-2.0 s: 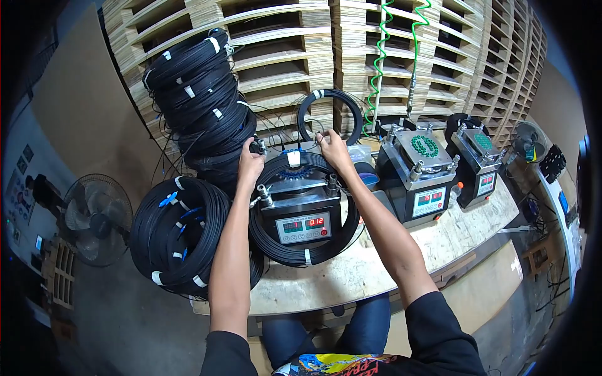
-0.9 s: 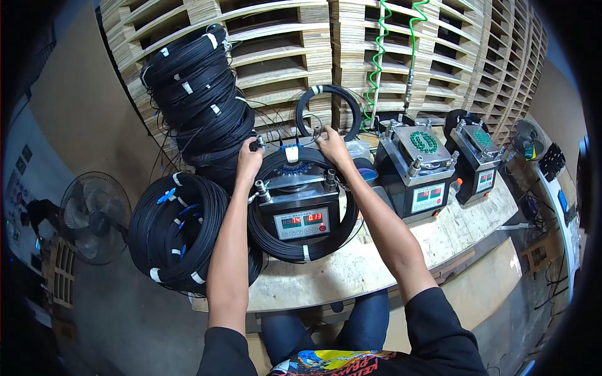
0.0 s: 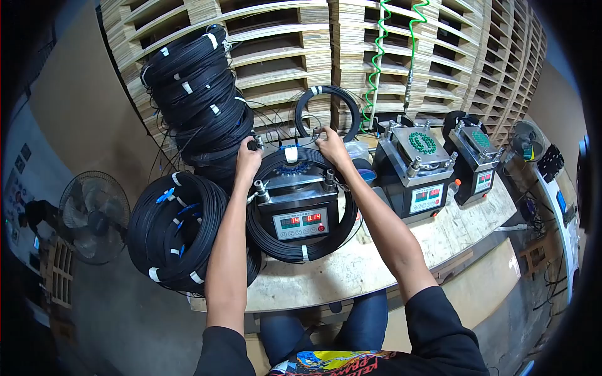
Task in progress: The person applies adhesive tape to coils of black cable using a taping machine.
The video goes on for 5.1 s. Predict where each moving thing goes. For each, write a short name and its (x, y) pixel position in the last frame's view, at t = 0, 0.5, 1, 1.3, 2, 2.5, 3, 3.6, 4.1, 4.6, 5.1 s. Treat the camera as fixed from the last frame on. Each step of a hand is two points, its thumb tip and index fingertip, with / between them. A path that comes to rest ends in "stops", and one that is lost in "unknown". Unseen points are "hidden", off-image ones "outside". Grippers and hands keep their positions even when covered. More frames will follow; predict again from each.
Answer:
left hand: (260, 152)/(252, 139) (261, 149)/(252, 137) (257, 152)/(253, 132) (265, 142)/(251, 132) (266, 143)/(254, 133) (266, 143)/(254, 130) (264, 142)/(253, 132) (263, 141)/(254, 134) (265, 140)/(256, 133) (265, 145)/(257, 132) (260, 144)/(255, 130)
right hand: (315, 139)/(319, 133) (315, 137)/(320, 133) (316, 139)/(317, 131) (319, 142)/(316, 130) (318, 141)/(323, 131) (310, 126)/(322, 130) (309, 134)/(321, 130) (312, 136)/(320, 128) (311, 135)/(320, 130) stops

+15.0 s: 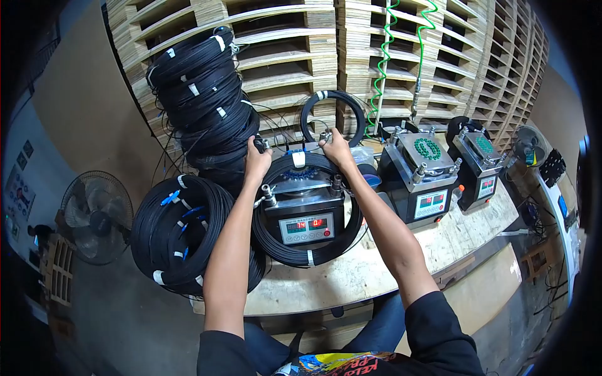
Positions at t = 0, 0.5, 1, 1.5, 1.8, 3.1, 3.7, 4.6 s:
left hand: (268, 150)/(250, 136) (270, 151)/(255, 135) (269, 151)/(254, 136) (268, 149)/(253, 139) (268, 151)/(255, 135) (266, 147)/(270, 147) (267, 146)/(270, 147) (264, 149)/(258, 141)
right hand: (318, 141)/(328, 130) (319, 141)/(328, 131) (319, 137)/(329, 125) (316, 138)/(328, 128) (318, 138)/(329, 130) (324, 131)/(326, 138) (324, 124)/(338, 116) (317, 142)/(317, 131)

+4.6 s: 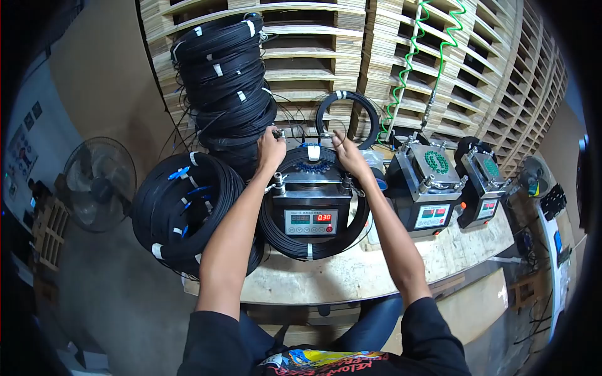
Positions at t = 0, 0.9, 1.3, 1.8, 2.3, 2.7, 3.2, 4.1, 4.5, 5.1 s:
left hand: (280, 138)/(275, 129) (276, 127)/(277, 130) (279, 115)/(288, 129) (273, 115)/(276, 118) (266, 198)/(265, 184) (271, 193)/(268, 191) (288, 196)/(282, 190) (272, 162)/(274, 158) stops
right hand: (333, 138)/(334, 129) (343, 148)/(340, 152) (343, 148)/(342, 156) (343, 149)/(342, 155) (346, 150)/(345, 158) (345, 149)/(346, 157) (347, 150)/(346, 156) (361, 192)/(368, 184) (357, 190)/(368, 186) (348, 194)/(356, 188)

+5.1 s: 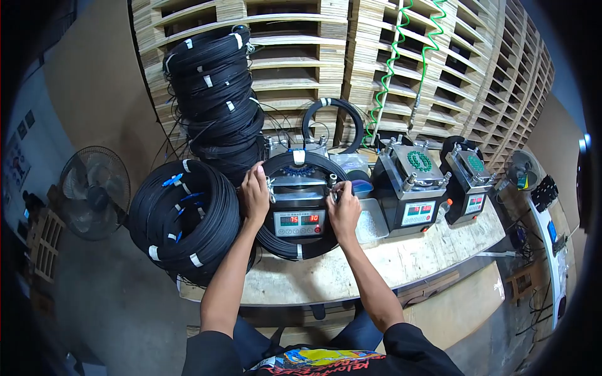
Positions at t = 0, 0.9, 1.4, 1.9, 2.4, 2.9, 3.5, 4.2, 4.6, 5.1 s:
blue cable connector: (305, 149) (303, 147) (303, 149) (303, 118) (318, 133) (318, 133) (318, 134) (334, 138) (359, 206) (353, 211)
blue cable connector: (290, 149) (290, 149) (290, 149) (290, 149) (289, 149) (288, 148) (289, 149) (237, 132) (259, 203) (257, 194)
left hand: (259, 168)/(261, 162) (257, 168)/(261, 163) (256, 169)/(261, 163) (257, 169)/(261, 163) (295, 134)/(291, 125) (283, 148)/(284, 140) (284, 147)/(285, 140) (265, 139)/(265, 148) (270, 188)/(272, 176) (262, 180)/(264, 169)
right hand: (333, 194)/(340, 188) (307, 144)/(305, 138) (309, 146)/(309, 147) (305, 120)/(311, 118) (322, 137)/(327, 138) (322, 138)/(327, 139) (322, 138)/(328, 138) (334, 141)/(339, 139) (353, 194)/(351, 181) (347, 198)/(352, 181)

